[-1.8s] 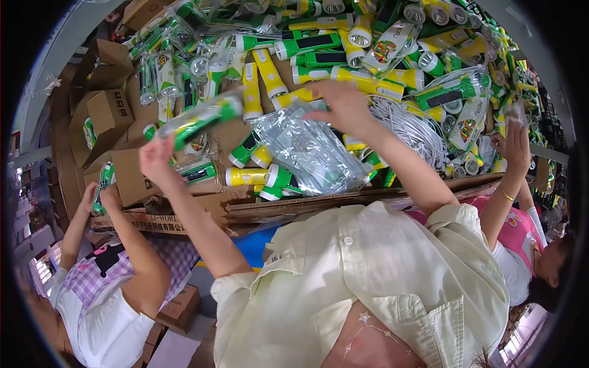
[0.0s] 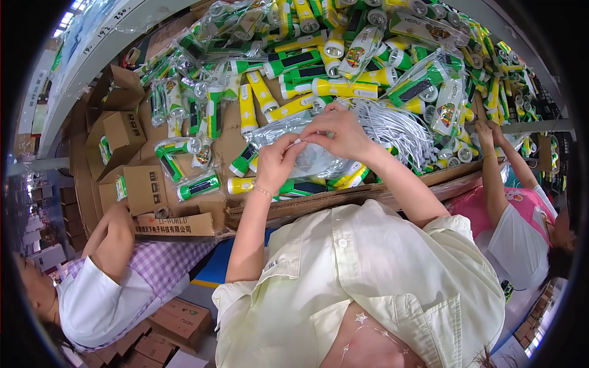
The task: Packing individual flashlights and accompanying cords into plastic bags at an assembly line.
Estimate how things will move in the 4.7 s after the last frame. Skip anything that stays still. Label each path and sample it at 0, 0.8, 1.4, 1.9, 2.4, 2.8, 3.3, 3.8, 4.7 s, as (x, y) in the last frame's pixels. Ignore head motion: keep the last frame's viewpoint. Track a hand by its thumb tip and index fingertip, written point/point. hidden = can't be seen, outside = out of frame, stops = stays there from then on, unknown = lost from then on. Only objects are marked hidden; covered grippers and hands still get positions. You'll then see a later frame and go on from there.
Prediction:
clear plastic bag: (311, 152) (306, 144) (307, 148) (313, 154) (320, 141) (314, 144) (315, 144) (312, 154) (313, 146)
green and yellow flashlight: (345, 89) (345, 89) (337, 87) (319, 110) (322, 144) (313, 142) (314, 144) (307, 150) (316, 144)
white charging cord: hidden hidden hidden hidden hidden (351, 102) (352, 99) (271, 158) (284, 158)
left hand: (303, 147)/(301, 140) (267, 159)/(265, 159) (265, 158)/(261, 165) (277, 146)/(277, 158) (280, 150)/(278, 149) (274, 148)/(275, 149) (278, 148)/(278, 149) (278, 149)/(280, 151) (278, 163)/(278, 151)
right hand: (308, 141)/(307, 136) (347, 150)/(348, 147) (333, 105)/(337, 82) (319, 135)/(312, 99) (315, 150)/(308, 137) (349, 117)/(352, 114) (364, 100)/(364, 98) (301, 146)/(298, 142) (281, 162)/(274, 147)

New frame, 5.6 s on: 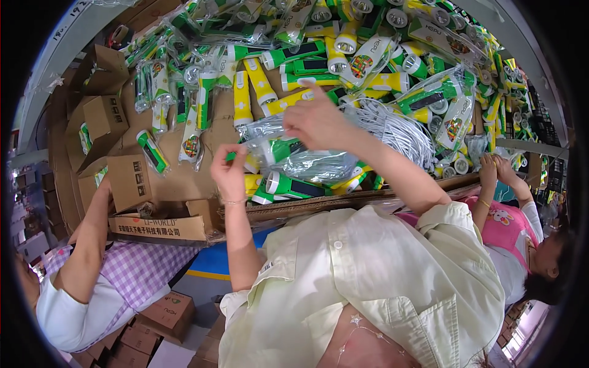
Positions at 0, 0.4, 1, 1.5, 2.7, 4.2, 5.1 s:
clear plastic bag: (290, 147) (174, 137) (157, 141) stops
green and yellow flashlight: (293, 146) (175, 138) (157, 142) stops
clear plastic bag: hidden (301, 146) (304, 148) (331, 155) (319, 154) (313, 161) (328, 149)
green and yellow flashlight: hidden hidden hidden hidden hidden (302, 169) (319, 147)
left hand: (241, 150)/(239, 150) (128, 141)/(127, 144) (288, 140)/(291, 122) (300, 188)/(294, 126) (301, 166)/(295, 161) (276, 152)/(274, 158) (274, 159)/(270, 151)
right hand: (291, 132)/(295, 127) (304, 124)/(306, 111) (305, 129)/(304, 127) (339, 129)/(338, 127) (336, 169)/(325, 166) (316, 166)/(293, 148) (296, 168)/(295, 158)

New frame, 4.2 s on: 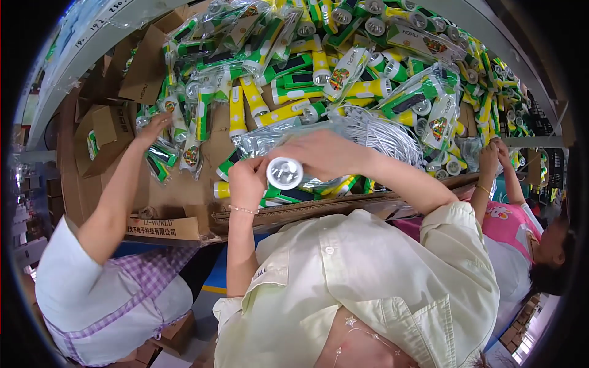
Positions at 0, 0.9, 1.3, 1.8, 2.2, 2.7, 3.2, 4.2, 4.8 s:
clear plastic bag: (299, 166) (319, 155) (303, 158) (301, 161) (294, 162) (296, 168) (295, 155) (157, 131) (165, 108)
green and yellow flashlight: (285, 171) (319, 154) (303, 155) (298, 158) (287, 159) (288, 166) (294, 158) (159, 131) (165, 108)
white charging cord: hidden hidden (369, 153) (310, 92) (282, 139) (277, 154) hidden hidden hidden
left hand: (265, 158)/(264, 165) (263, 165)/(260, 158) (256, 158)/(257, 158) (258, 159)/(260, 163) (258, 157)/(262, 163) (265, 160)/(266, 165) (254, 167)/(255, 166) (122, 145)/(121, 145) (274, 142)/(276, 134)
right hand: (300, 169)/(277, 151) (285, 174)/(284, 165) (365, 159)/(372, 153) (314, 129)/(307, 120) (310, 148)/(306, 147) (303, 153)/(302, 150) (260, 173)/(260, 162) (287, 135)/(285, 127) (292, 139)/(293, 135)

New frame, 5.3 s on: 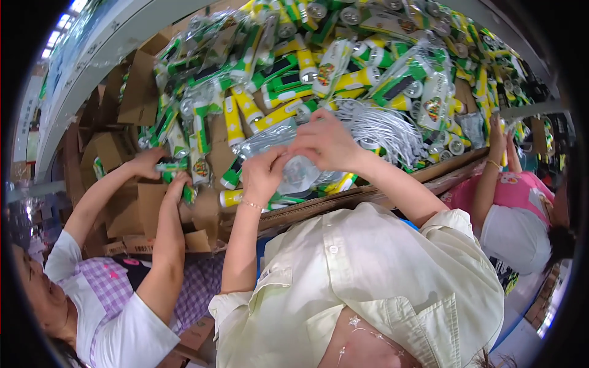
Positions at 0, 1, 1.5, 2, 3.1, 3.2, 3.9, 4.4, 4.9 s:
clear plastic bag: (299, 168) (304, 153) (303, 155) (304, 158) (305, 155) (305, 155) (306, 156) (306, 155) (302, 161)
green and yellow flashlight: hidden hidden (351, 47) (295, 151) (302, 155) (302, 155) (302, 154) (303, 154) (295, 158)
white charging cord: hidden hidden hidden hidden (361, 121) (357, 119) (360, 118) (365, 107) (272, 171)
left hand: (287, 158)/(285, 151) (260, 165)/(254, 171) (268, 156)/(262, 161) (266, 161)/(263, 155) (266, 160)/(268, 168) stops
right hand: (299, 153)/(295, 151) (350, 97)/(350, 85) (355, 89)/(349, 72) (317, 159)/(305, 141) (365, 127)/(368, 122) (363, 127)/(367, 122) (367, 124)/(371, 119) (369, 108)/(372, 104) (296, 152)/(293, 151)

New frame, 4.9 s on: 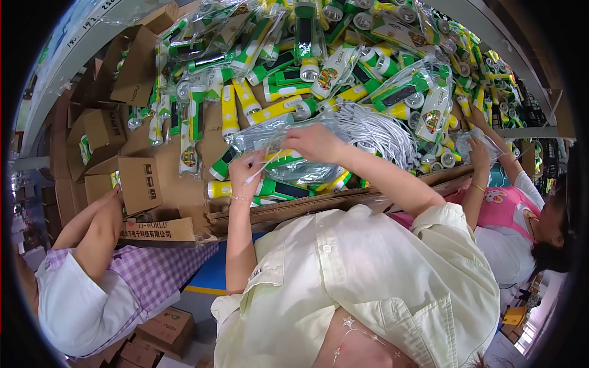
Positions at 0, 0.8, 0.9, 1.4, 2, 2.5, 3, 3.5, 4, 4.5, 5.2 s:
clear plastic bag: (296, 158) (298, 152) (297, 152) (269, 142) (168, 134) (148, 137) (148, 137) (148, 137) (148, 137) (148, 137) hidden
green and yellow flashlight: (290, 155) (300, 153) (297, 154) (269, 142) (170, 133) (148, 137) (148, 137) (148, 137) (148, 137) (148, 137) hidden
clear plastic bag: hidden hidden hidden hidden (284, 148) (286, 155) (303, 171) (312, 155) (294, 151) (299, 157) (320, 137)
bagged green and yellow flashlight: (306, 39) (306, 39) (306, 39) (306, 39) (306, 39) (306, 39) (306, 39) (306, 39) (306, 39) (243, 53) hidden
bagged green and yellow flashlight: (405, 88) (405, 88) (405, 88) (405, 88) (405, 88) (405, 88) (405, 88) (405, 88) (405, 88) (405, 88) (374, 91)
left hand: (263, 153)/(263, 158) (255, 159)/(256, 158) (254, 157)/(255, 157) (219, 155)/(219, 155) (127, 150)/(127, 150) (270, 149)/(271, 137) (289, 162)/(287, 157) (291, 162)/(285, 161) (246, 161)/(243, 164) (258, 165)/(255, 172) (327, 90)/(326, 87)
right hand: (292, 148)/(289, 147) (261, 159)/(262, 150) (258, 155)/(261, 148) (300, 126)/(306, 121) (291, 134)/(293, 123) (289, 142)/(291, 140) (314, 156)/(306, 157) (332, 163)/(327, 160) (306, 64)/(314, 57) (246, 85)/(263, 47) (428, 109)/(428, 112)

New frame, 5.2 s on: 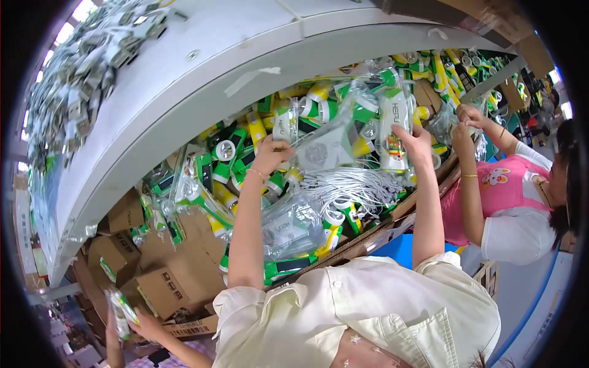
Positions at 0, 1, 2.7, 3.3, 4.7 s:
bagged green and yellow flashlight: (329, 143) (125, 278) hidden hidden hidden
flashlight in printed bag: (395, 133) (161, 266) hidden hidden hidden
flashlight in printed bag: hidden hidden (322, 108) (233, 143) (168, 279)
bagged green and yellow flashlight: hidden hidden (348, 93) (271, 131) hidden
left hand: (290, 154)/(288, 151) (148, 267)/(148, 262) (309, 103)/(306, 95) (261, 144)/(263, 136) (184, 255)/(181, 245)
right hand: (391, 129)/(395, 127) (157, 257)/(138, 240) (377, 102)/(372, 84) (275, 152)/(286, 137) (315, 149)/(314, 136)

